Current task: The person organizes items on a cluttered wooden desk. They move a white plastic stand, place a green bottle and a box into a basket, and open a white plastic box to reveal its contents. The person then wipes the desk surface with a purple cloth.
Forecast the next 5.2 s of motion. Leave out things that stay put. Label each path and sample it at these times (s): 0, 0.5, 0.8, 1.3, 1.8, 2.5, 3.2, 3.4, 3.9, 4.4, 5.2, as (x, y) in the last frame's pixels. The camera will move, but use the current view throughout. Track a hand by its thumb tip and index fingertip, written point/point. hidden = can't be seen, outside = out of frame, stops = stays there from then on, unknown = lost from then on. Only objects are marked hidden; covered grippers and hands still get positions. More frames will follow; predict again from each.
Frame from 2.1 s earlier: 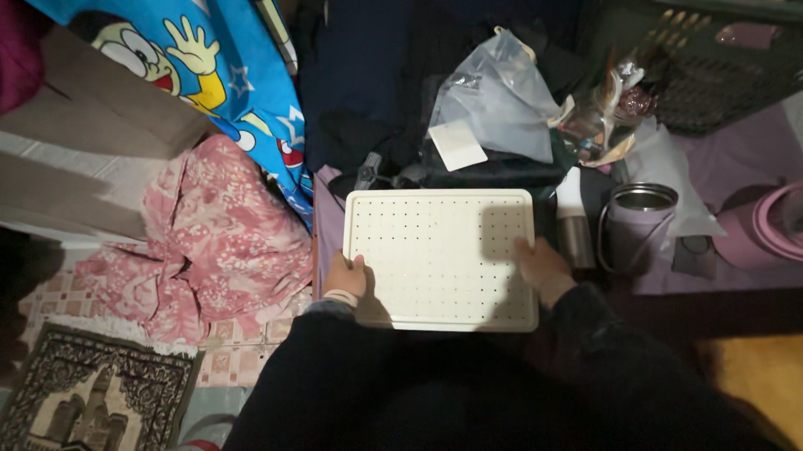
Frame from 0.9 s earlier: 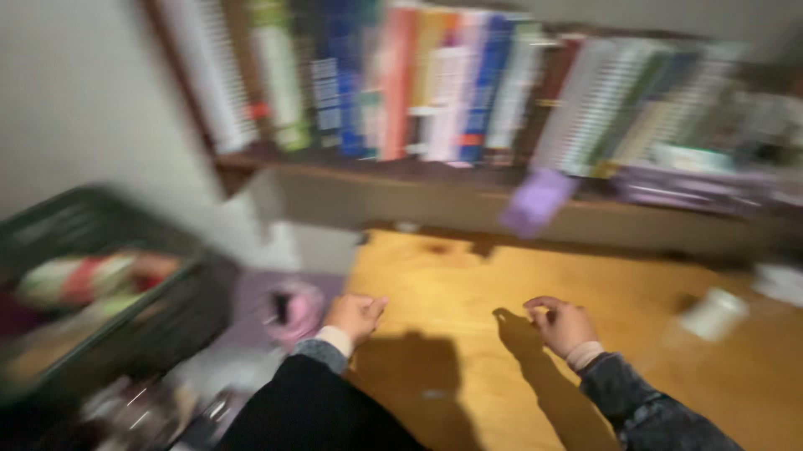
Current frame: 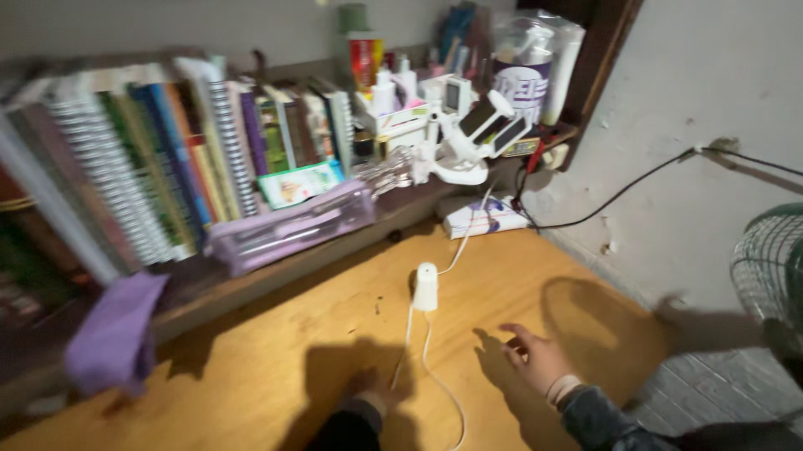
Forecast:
white and purple glove box: (484, 218) (484, 218) (484, 218) (484, 218) (480, 212) (478, 213) (493, 236) (509, 252) (488, 265) (482, 267) (493, 253)
small white corded device: (425, 287) (432, 275) (463, 266) (456, 292) (449, 315) stops
left hand: (397, 387)/(391, 373) (509, 314)/(513, 314) (566, 314)/(569, 309) (485, 236)/(481, 219) (474, 232)/(484, 212) (468, 226)/(467, 220) (500, 246)/(494, 247) (503, 255)/(495, 254) (421, 249)/(416, 240) (395, 258)/(395, 254) (432, 234)/(447, 218)
right hand: (505, 349)/(503, 329) (539, 294)/(538, 288) (578, 266)/(578, 261) (521, 261)/(528, 243) (518, 257)/(522, 239) (515, 259)/(519, 242) (514, 268)/(513, 230) (503, 271)/(498, 242) (474, 276)/(464, 258) (468, 277)/(461, 259) (507, 272)/(490, 239)

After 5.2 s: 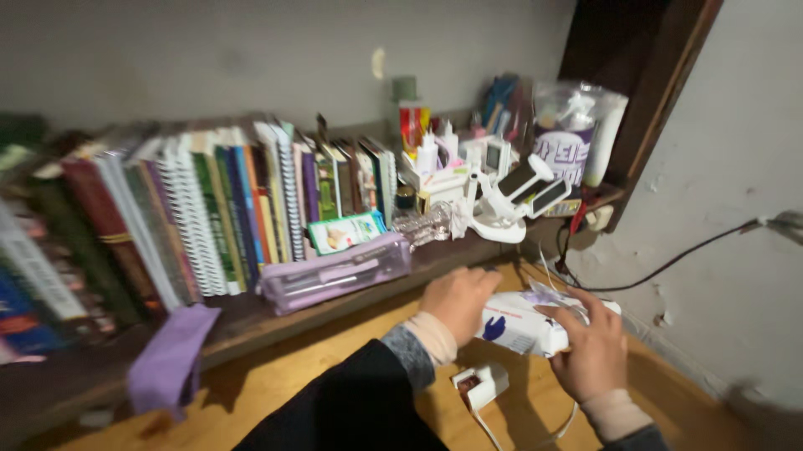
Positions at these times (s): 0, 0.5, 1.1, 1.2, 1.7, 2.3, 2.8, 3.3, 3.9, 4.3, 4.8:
white and purple glove box: (542, 322) (573, 344) (615, 395) (612, 395) (607, 389) (471, 447) outside hidden hidden hidden hidden
left hand: (475, 298)/(493, 282) (440, 259)/(439, 256) (456, 253)/(455, 246) (457, 256)/(455, 248) (463, 269)/(464, 257) outside/(419, 384) outside unknown
right hand: (559, 348)/(540, 309) (600, 365)/(598, 327) (628, 426)/(636, 386) (627, 426)/(632, 388) (620, 419)/(624, 382) outside outside unknown

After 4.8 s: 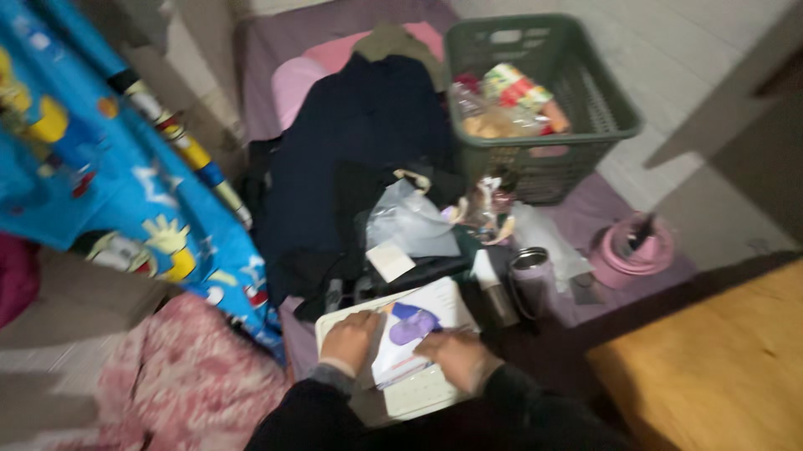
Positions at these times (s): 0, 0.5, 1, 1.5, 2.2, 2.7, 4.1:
white and purple glove box: (414, 331) (503, 299) hidden hidden hidden hidden hidden
left hand: (375, 329)/(381, 313) (798, 219)/outside outside outside outside unknown
right hand: (431, 355)/(421, 346) outside outside outside outside unknown

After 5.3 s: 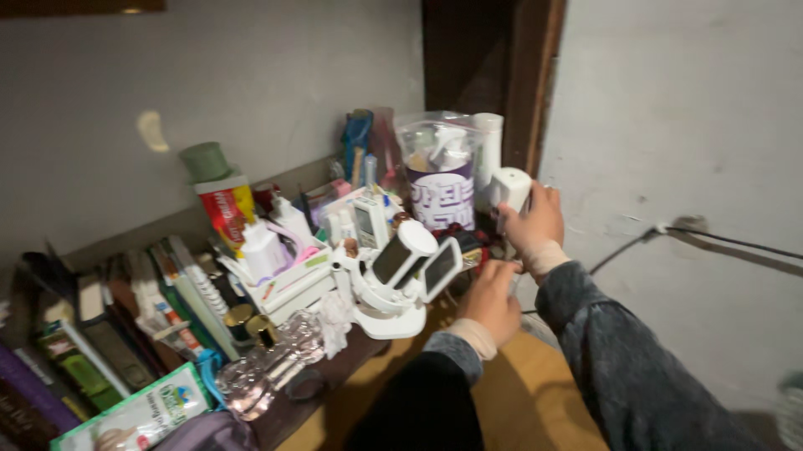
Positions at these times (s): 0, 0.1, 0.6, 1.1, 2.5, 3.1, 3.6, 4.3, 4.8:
small white corded device: (508, 193) (531, 195) (584, 360) (527, 425) outside outside (564, 446) outside (579, 337)
left hand: (509, 299)/(518, 272) (515, 298)/(519, 274) (615, 435)/(586, 359) outside/(528, 423) (501, 440)/(489, 440) outside outside outside (545, 424)/(536, 383)
right hand: (503, 208)/(527, 185) (524, 210)/(550, 190) (617, 349)/(593, 328) outside/(562, 413) outside outside outside/(592, 449) outside/(569, 450) (638, 338)/(600, 324)

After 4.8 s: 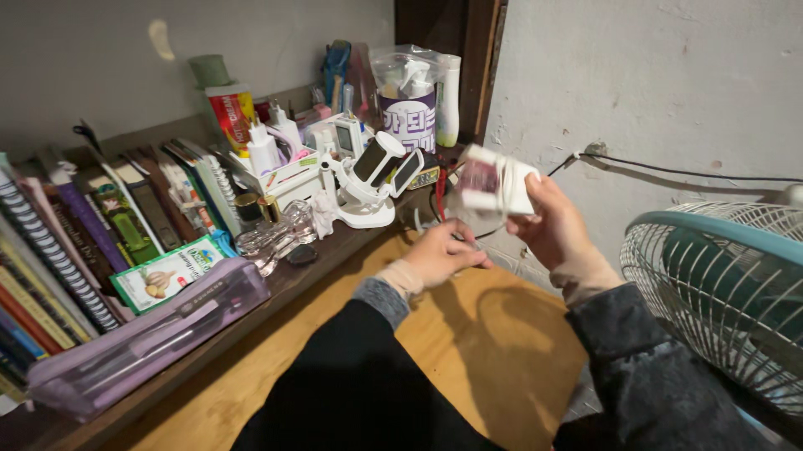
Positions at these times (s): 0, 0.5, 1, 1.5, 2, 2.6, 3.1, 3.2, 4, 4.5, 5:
small white corded device: (497, 184) (495, 221) (504, 160) (482, 160) (485, 169) (481, 138) (450, 118) (451, 117) (441, 116) (448, 125) (448, 125)
left hand: (476, 258)/(472, 235) (463, 226)/(466, 195) (475, 207)/(452, 187) (476, 188)/(475, 172) (479, 166)/(472, 159) (470, 175)/(447, 141) (455, 206)/(453, 182) (456, 208)/(454, 185) (449, 217)/(452, 204) (465, 197)/(467, 180) (389, 260)/(375, 208)
right hand: (531, 177)/(511, 176) (492, 225)/(502, 209) (532, 157)/(522, 150) (510, 157)/(498, 137) (504, 159)/(496, 154) (470, 149)/(479, 133) (442, 130)/(465, 114) (444, 129)/(466, 110) (445, 140)/(463, 124) (469, 156)/(475, 142) (415, 246)/(419, 210)

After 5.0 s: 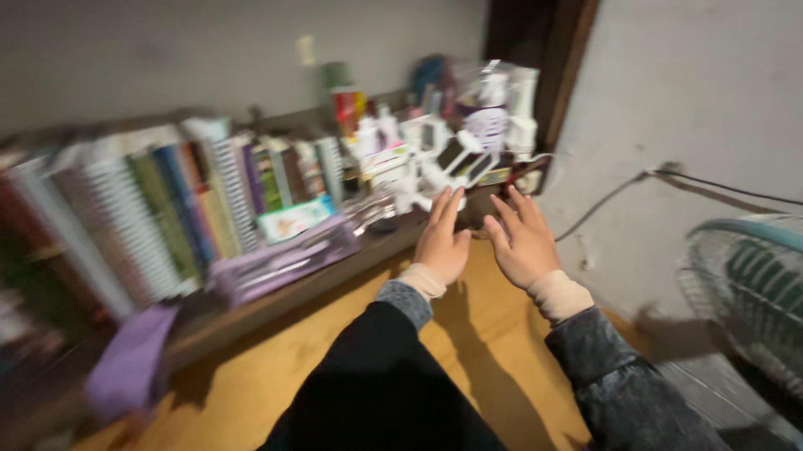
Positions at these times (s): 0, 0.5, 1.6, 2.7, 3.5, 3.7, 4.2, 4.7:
purple cloth: (129, 361) (129, 361) (246, 386) (330, 443) outside outside outside (411, 441)
left hand: (464, 231)/(459, 189) (229, 346)/(241, 286) (192, 411)/(200, 392) outside/(256, 439) outside outside outside outside
right hand: (487, 222)/(493, 195) (300, 340)/(279, 318) (244, 395)/(222, 407) (318, 436)/(306, 438) outside outside outside outside

